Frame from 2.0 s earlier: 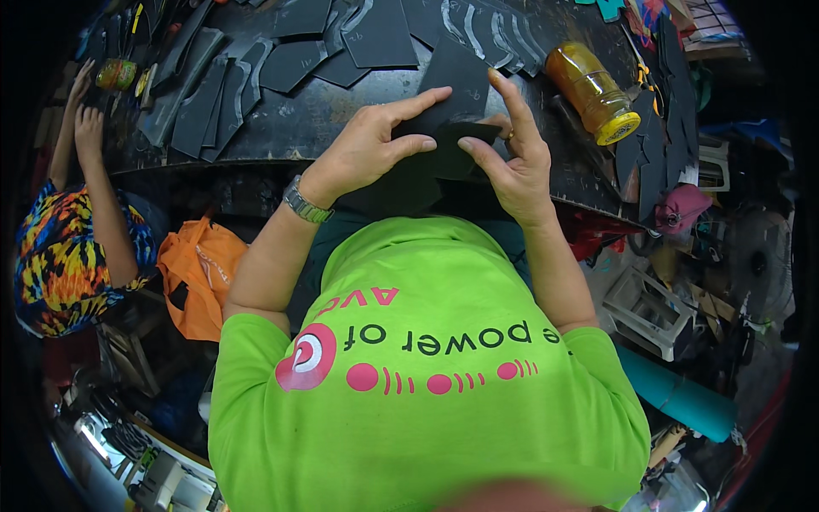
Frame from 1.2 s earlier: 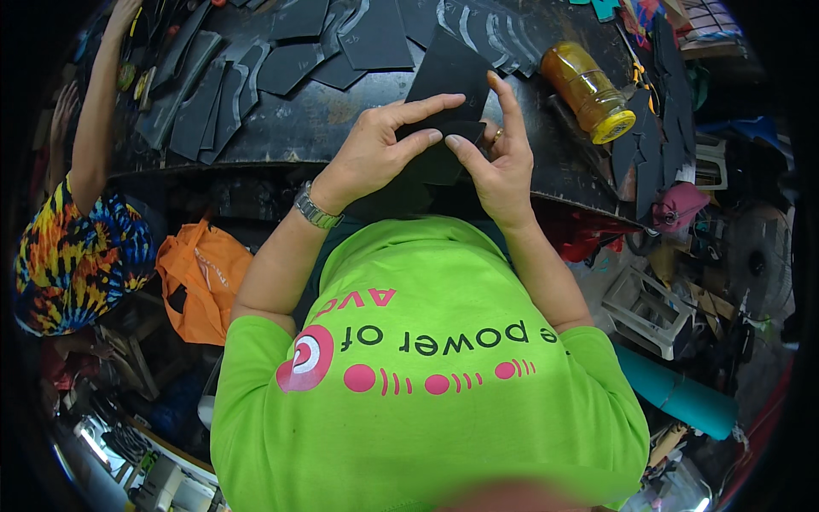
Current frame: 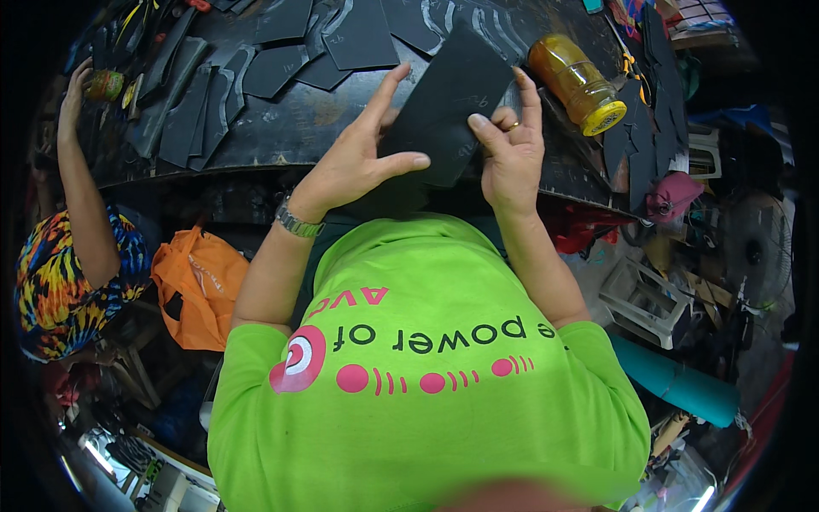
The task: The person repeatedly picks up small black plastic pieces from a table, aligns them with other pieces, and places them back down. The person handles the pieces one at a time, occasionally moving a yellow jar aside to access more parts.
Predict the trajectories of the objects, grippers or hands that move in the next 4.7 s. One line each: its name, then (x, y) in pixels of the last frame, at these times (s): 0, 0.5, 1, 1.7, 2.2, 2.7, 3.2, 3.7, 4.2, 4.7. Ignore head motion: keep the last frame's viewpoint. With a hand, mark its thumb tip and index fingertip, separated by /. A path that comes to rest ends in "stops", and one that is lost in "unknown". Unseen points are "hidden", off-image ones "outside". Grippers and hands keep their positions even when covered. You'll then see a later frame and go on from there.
joined black panel: (429, 131) (413, 132) (394, 126) (399, 137) (553, 10) (654, 57) hidden hidden hidden hidden
left hand: (423, 150)/(415, 71) (415, 119)/(437, 79) (400, 174)/(397, 122) (322, 166)/(344, 131) (289, 109)/(303, 77) (350, 136)/(361, 126) (361, 136)/(373, 125) (367, 134)/(371, 124) (334, 104)/(337, 94) (352, 110)/(352, 101)
right hand: (469, 119)/(515, 70) (482, 148)/(515, 88) (391, 196)/(400, 120) (423, 149)/(416, 78) (625, 95)/(671, 33) (670, 70)/(683, 52) (691, 47)/(714, 38) (423, 122)/(419, 71) (382, 70)/(395, 17) (385, 57)/(406, 0)

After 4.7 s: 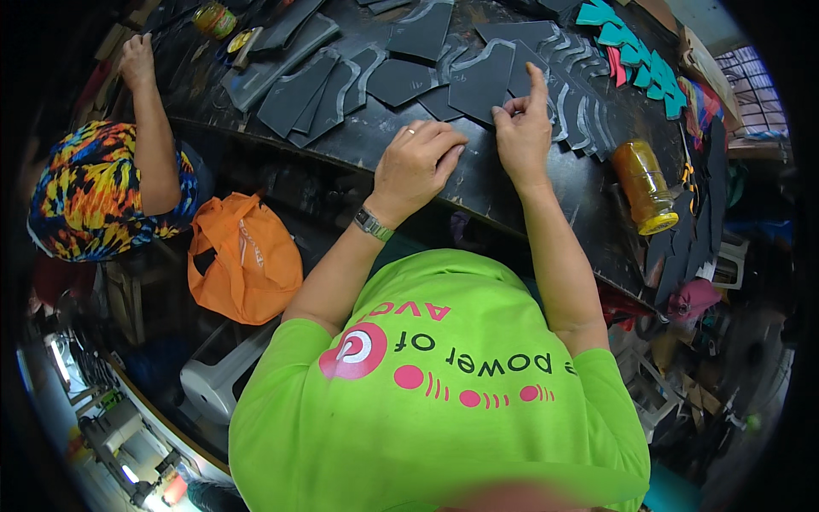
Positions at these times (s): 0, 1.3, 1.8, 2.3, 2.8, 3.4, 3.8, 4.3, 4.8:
black curved-edge piece: (481, 82) (537, 183) (533, 184) (532, 183) (533, 186) stops
black curved-edge piece: (440, 105) (440, 105) (440, 105) (440, 105) (470, 84) (452, 124) (466, 123) (458, 135) (462, 132)
black curved-edge piece: (525, 67) (525, 67) (525, 67) (525, 67) (525, 67) (525, 67) (516, 86) (527, 72) (527, 70)
left hand: (458, 150)/(461, 141) (304, 109)/(277, 90) (301, 105)/(280, 92) (424, 131)/(420, 95) (450, 112)/(454, 102) (438, 161)/(441, 147) (460, 153)/(456, 119) (442, 169)/(444, 135) (442, 167)/(449, 138)
right hand: (496, 111)/(530, 67) (574, 192)/(573, 165) (573, 192)/(575, 165) (571, 191)/(574, 164) (571, 193)/(580, 162) (566, 183)/(580, 149) (538, 119)/(529, 87) (544, 102)/(541, 67) (538, 94)/(534, 59)

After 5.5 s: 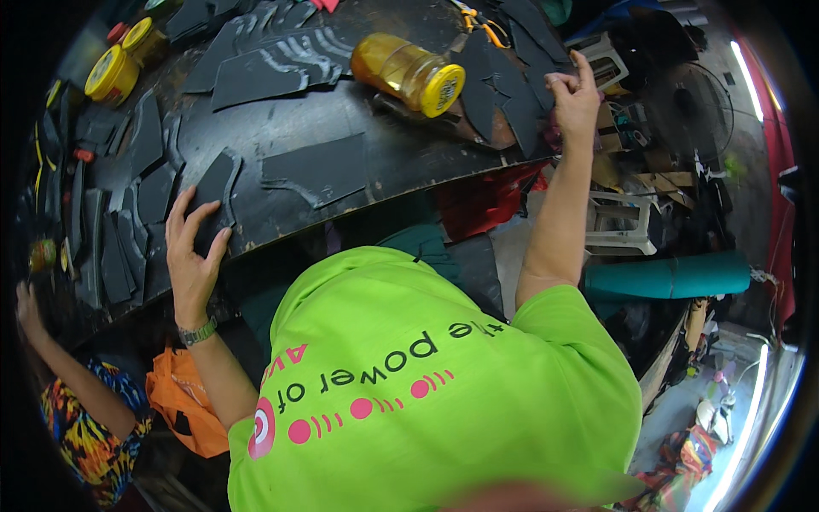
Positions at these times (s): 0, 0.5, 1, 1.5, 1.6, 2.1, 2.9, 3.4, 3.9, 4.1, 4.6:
black curved-edge piece: (215, 192) (212, 189) (216, 193) (223, 193) (206, 212) stops
black notched piece: (502, 87) (500, 90) (512, 59) (528, 20) (563, 15) (335, 172) (289, 194) (288, 193) (287, 198) (284, 203) (280, 208)
left hand: (221, 232)/(212, 206) (219, 234)/(209, 207) (226, 230)/(216, 204) (240, 225)/(227, 207) (270, 214)/(256, 196) (255, 198)/(247, 180) (241, 230)/(251, 203) (244, 230)/(253, 204) (246, 233)/(254, 210) (259, 240)/(258, 222) (248, 237)/(247, 215)
right hand: (548, 75)/(569, 50) (505, 79)/(524, 37) (467, 67)/(430, 39) (573, 18)/outside (610, 14)/outside (324, 129)/(312, 72) (278, 162)/(259, 124) (276, 163)/(256, 133) (277, 174)/(261, 168) (273, 181)/(259, 169) (270, 190)/(259, 172)

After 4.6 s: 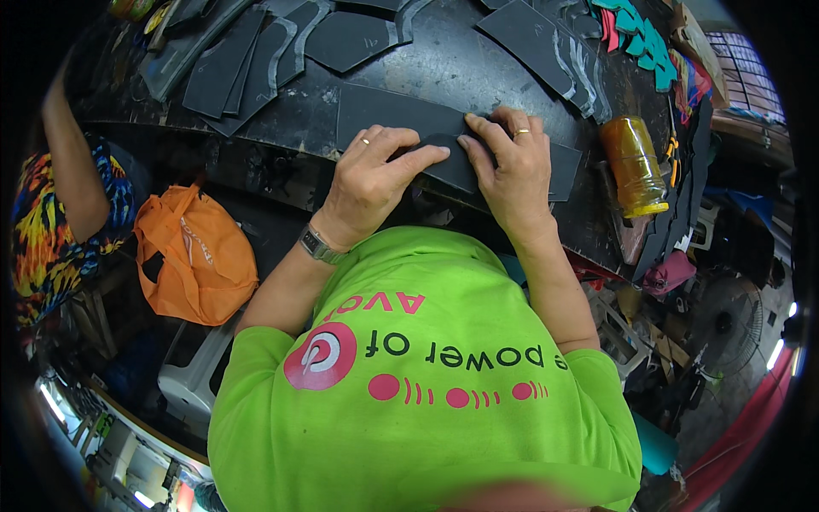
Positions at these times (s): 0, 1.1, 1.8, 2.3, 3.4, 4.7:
black curved-edge piece: (563, 166) (563, 166) (563, 166) (563, 166) (549, 169) (527, 157)
black curved-edge piece: (390, 110) (390, 110) (390, 110) (390, 110) (397, 116) (337, 164)
black notched piece: (450, 160) (430, 158) (422, 156) (416, 157) (430, 158) (461, 197)
left hand: (412, 165)/(439, 150) (410, 154)/(426, 133) (375, 161)/(379, 144) (374, 161)/(382, 146) (392, 212)/(414, 158) (458, 163)/(448, 153)
right hand: (464, 142)/(470, 118) (444, 183)/(432, 130) (445, 170)/(432, 141) (444, 176)/(425, 145) (433, 190)/(446, 128) (539, 155)/(563, 113)

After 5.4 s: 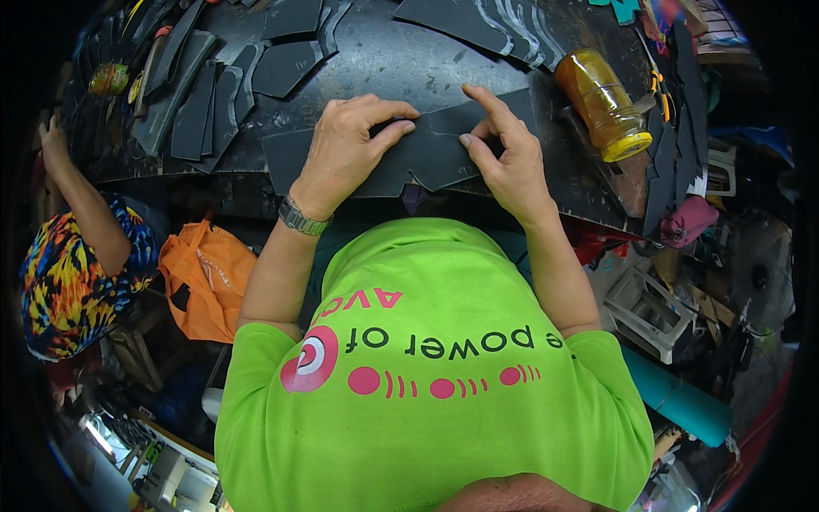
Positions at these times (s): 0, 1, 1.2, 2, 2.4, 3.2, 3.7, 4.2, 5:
black curved-edge piece: (484, 115) (477, 118) (470, 119) (469, 69) (471, 65) (470, 68) (465, 71) (477, 82) (506, 117)
black curved-edge piece: (292, 156) (297, 151) (291, 147) (381, 212) (383, 209) (400, 207) (393, 209) (398, 212) (321, 142)
black notched piece: (420, 156) (426, 159) (434, 162) (450, 161) (446, 158) (449, 161) (445, 163) (450, 171) (436, 152)
left hand: (409, 127)/(410, 114) (420, 134)/(428, 116) (430, 148)/(446, 101) (438, 145)/(463, 96) (441, 142)/(466, 96) (446, 142)/(466, 100) (441, 141)/(461, 97) (444, 153)/(461, 92) (434, 144)/(444, 109)
right hand: (465, 142)/(466, 91) (465, 147)/(465, 89) (467, 153)/(464, 83) (480, 154)/(521, 78) (478, 142)/(520, 73) (473, 138)/(527, 78) (473, 139)/(521, 85) (482, 131)/(487, 116) (430, 182)/(447, 112)

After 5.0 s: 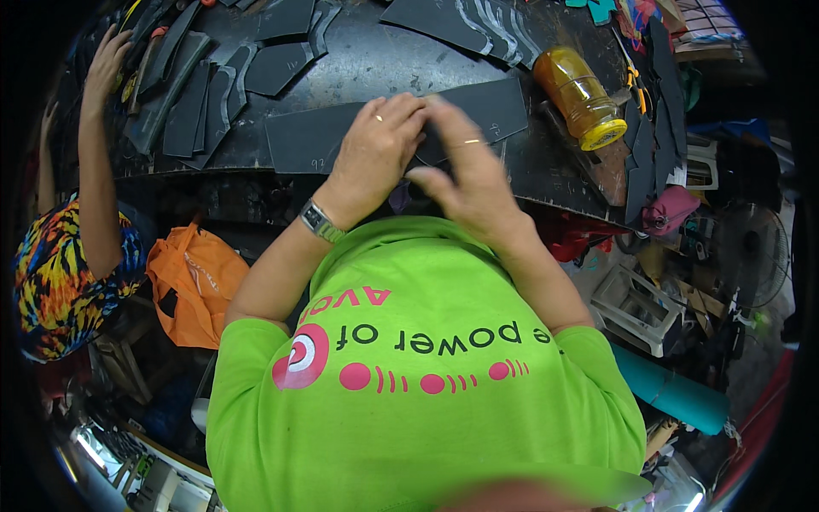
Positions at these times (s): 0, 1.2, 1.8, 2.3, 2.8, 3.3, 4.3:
black curved-edge piece: (486, 111) (500, 114) (687, 82) hidden hidden hidden hidden
black curved-edge piece: (310, 138) (353, 157) (674, 50) hidden hidden hidden hidden
black notched piece: (420, 147) (404, 152) (683, 70) hidden hidden hidden hidden
left hand: (418, 141)/(427, 107) (352, 139)/(353, 120) (382, 141)/(388, 126) (375, 139)/(381, 127) (399, 140)/(399, 129) (365, 148)/(367, 140) (244, 117)/(230, 102)
right hand: (415, 176)/(430, 107) (414, 137)/(401, 109) (705, 77)/(720, 63) (675, 90)/(691, 81) (625, 137)/(628, 103) (407, 106)/(392, 67) (323, 71)/(294, 47)

